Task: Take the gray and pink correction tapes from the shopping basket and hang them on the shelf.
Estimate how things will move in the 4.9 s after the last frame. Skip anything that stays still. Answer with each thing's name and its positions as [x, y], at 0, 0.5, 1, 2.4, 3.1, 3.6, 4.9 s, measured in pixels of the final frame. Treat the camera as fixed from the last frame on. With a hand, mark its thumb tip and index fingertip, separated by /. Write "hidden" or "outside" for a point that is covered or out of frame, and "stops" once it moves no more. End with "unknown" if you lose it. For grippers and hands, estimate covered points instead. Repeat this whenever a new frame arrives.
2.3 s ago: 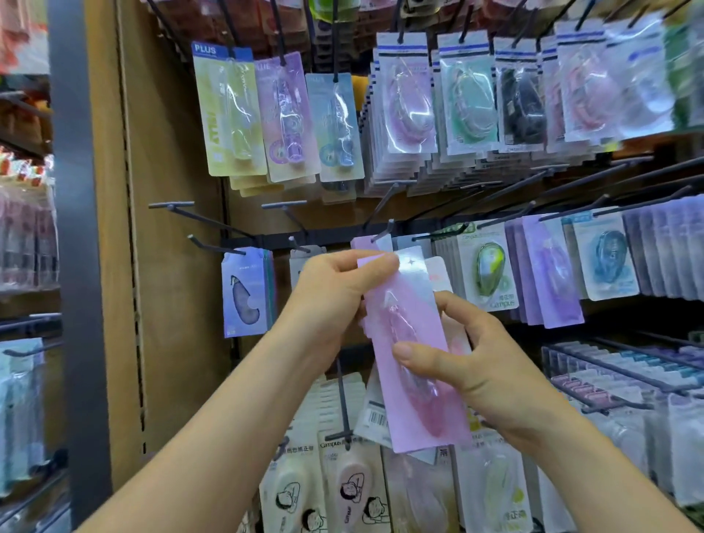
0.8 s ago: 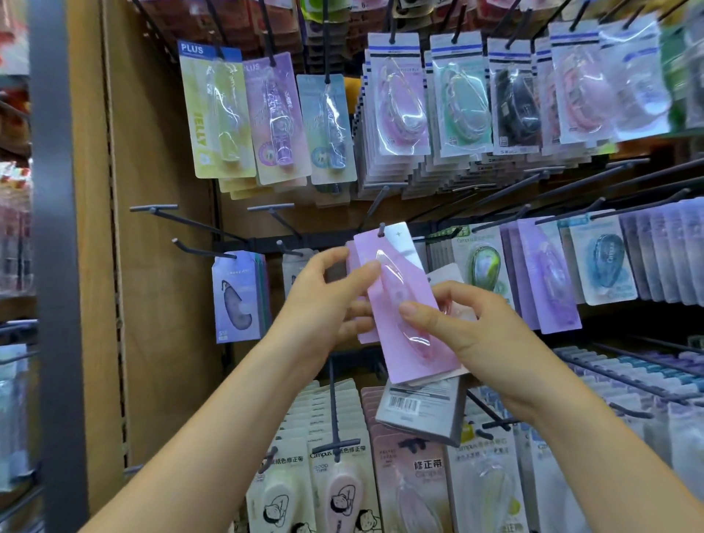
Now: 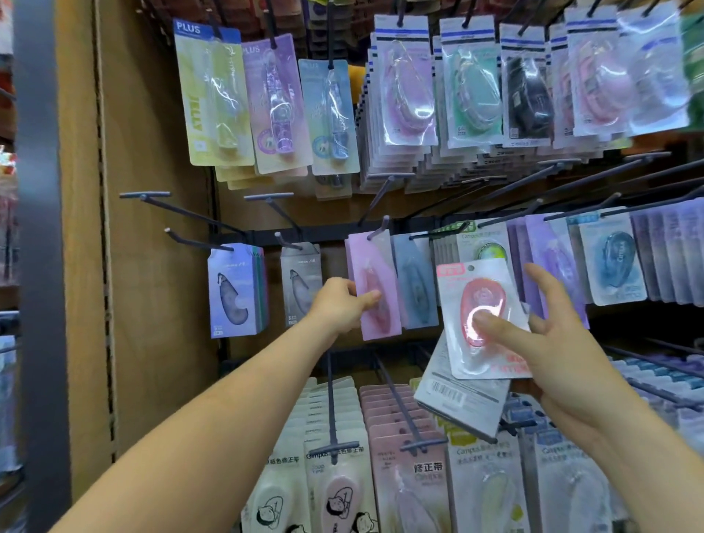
gray boxed correction tape: [464, 385] [454, 382] [394, 332] [285, 300] [285, 305] [298, 287] [305, 284]
pink correction tape on white card: [482, 316] [490, 307] [563, 309] [335, 359] [334, 359] [394, 332] [422, 342]
left hand: [379, 289]/[370, 295] [436, 310]/[440, 327] [376, 365]/[385, 325] [272, 229]/[278, 227] [278, 300]/[255, 247] [288, 281]/[280, 254] [363, 316]/[379, 338]
right hand: [473, 310]/[513, 254] [485, 308]/[483, 271] [545, 296]/[586, 225] [311, 317]/[297, 348] [303, 317]/[301, 362] [376, 346]/[419, 269] [443, 370]/[452, 328]

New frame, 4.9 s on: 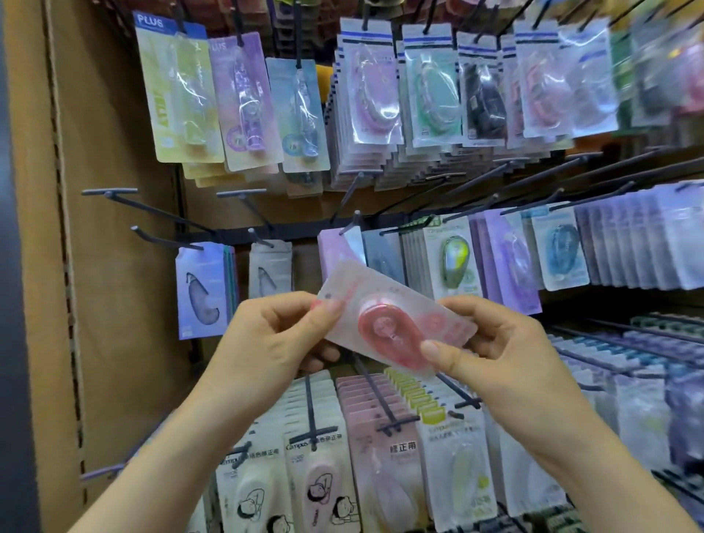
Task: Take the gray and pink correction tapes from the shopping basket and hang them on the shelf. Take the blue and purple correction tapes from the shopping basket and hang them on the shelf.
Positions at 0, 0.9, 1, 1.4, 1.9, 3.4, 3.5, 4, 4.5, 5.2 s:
pink correction tape on white card: [394, 326] outside outside outside outside outside outside outside hidden hidden
left hand: [339, 304]/[354, 325] outside outside outside outside outside/[682, 225] outside/[684, 224] outside unknown
right hand: [413, 352]/[421, 312] outside outside outside outside outside outside outside outside unknown

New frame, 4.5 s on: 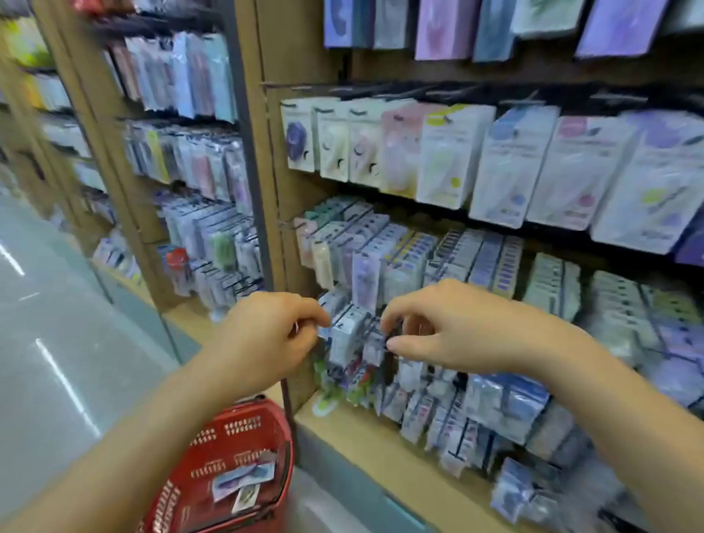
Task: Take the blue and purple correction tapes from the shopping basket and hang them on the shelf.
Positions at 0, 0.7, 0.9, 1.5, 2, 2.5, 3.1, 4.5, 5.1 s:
correction tape on light blue card: [236, 476] [236, 476] [236, 476] [236, 476] [232, 473] [228, 480] [234, 457] [187, 274] [281, 236]
purple correction tape on white card: hidden [261, 452] [261, 452] [261, 452] [255, 473] [240, 490] [232, 465] [146, 302] [219, 242]
purple correction tape on white card: hidden [228, 484] [228, 484] [228, 484] [233, 485] [237, 488] [239, 466] [184, 291] [301, 244]
left hand: [312, 320]/[329, 325] [84, 506]/[105, 496] [133, 482]/[147, 477] [224, 476]/[214, 489] [226, 478]/[225, 484] [226, 496]/[224, 484] [228, 470]/[228, 454] [179, 271]/[179, 272] [263, 184]/[260, 190]
right hand: [381, 340]/[376, 331] [245, 430]/[243, 429] [247, 423]/[247, 424] [273, 447]/[264, 461] [256, 491]/[258, 482] [243, 493]/[238, 481] [238, 452]/[244, 447] [154, 286]/[174, 283] [254, 267]/[265, 259]

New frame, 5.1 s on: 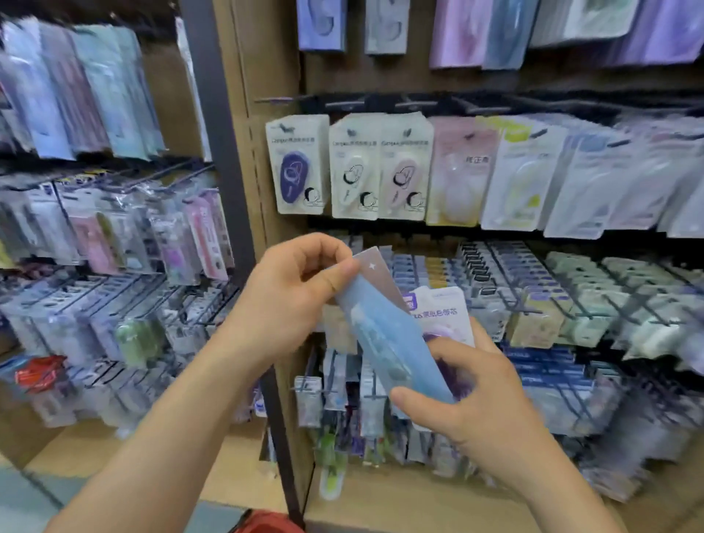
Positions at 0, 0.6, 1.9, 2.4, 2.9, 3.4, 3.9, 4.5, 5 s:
correction tape on light blue card: [391, 330] [670, 26] outside outside outside outside outside outside outside
purple correction tape on white card: [403, 396] outside [612, 58] [591, 55] [603, 101] [605, 65] [637, 80] [653, 66] [675, 9]
purple correction tape on white card: [445, 335] outside [643, 47] [629, 51] [608, 67] [639, 48] [653, 24] [625, 18] outside
left hand: [355, 260]/[358, 272] outside outside outside outside outside [538, 12]/outside outside outside
right hand: [390, 396]/[399, 376] outside outside/[609, 3] outside/[585, 25] outside/[584, 14] [631, 32]/outside [672, 0]/outside [636, 13]/outside outside

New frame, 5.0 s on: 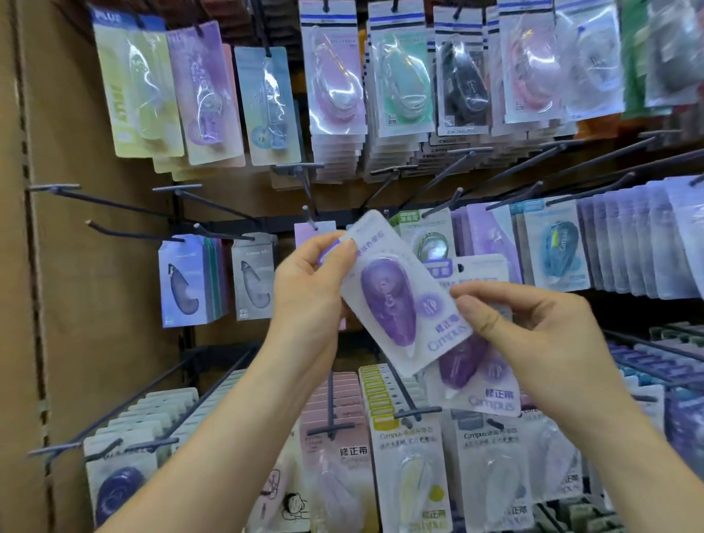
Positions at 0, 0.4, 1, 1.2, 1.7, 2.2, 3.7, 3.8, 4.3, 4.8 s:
purple correction tape on white card: [471, 343] [448, 295] [470, 315] [551, 331] outside outside outside outside outside hidden
purple correction tape on white card: [394, 297] [349, 368] [378, 424] [457, 478] outside outside [695, 306] [696, 307] outside outside
left hand: [351, 238]/[361, 236] [333, 296]/[367, 297] [394, 313]/[402, 323] [504, 369]/[506, 379] outside outside outside outside outside outside
right hand: [457, 305]/[456, 291] [478, 284]/[501, 209] [489, 306]/[528, 282] [584, 304]/[587, 286] outside outside outside outside outside outside

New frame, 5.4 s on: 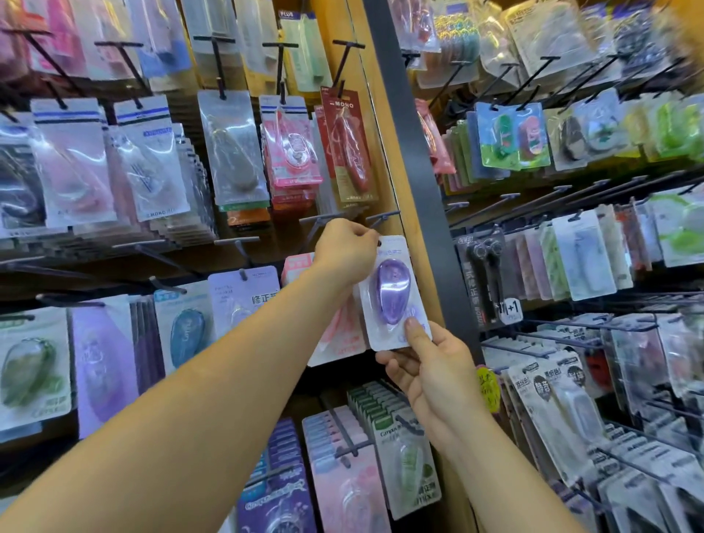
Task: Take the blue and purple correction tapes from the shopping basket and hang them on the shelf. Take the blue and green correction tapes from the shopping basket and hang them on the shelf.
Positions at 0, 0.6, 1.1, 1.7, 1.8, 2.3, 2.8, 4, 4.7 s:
left hand: [372, 230]/[379, 238] [381, 271]/[378, 239] [389, 332]/[396, 277] [342, 334]/[361, 301] [339, 341]/[349, 316] outside unknown
right hand: [407, 318]/[388, 319] [415, 313]/[398, 320] [394, 349]/[384, 342] [397, 426]/[375, 430] [381, 452]/[358, 459] outside unknown

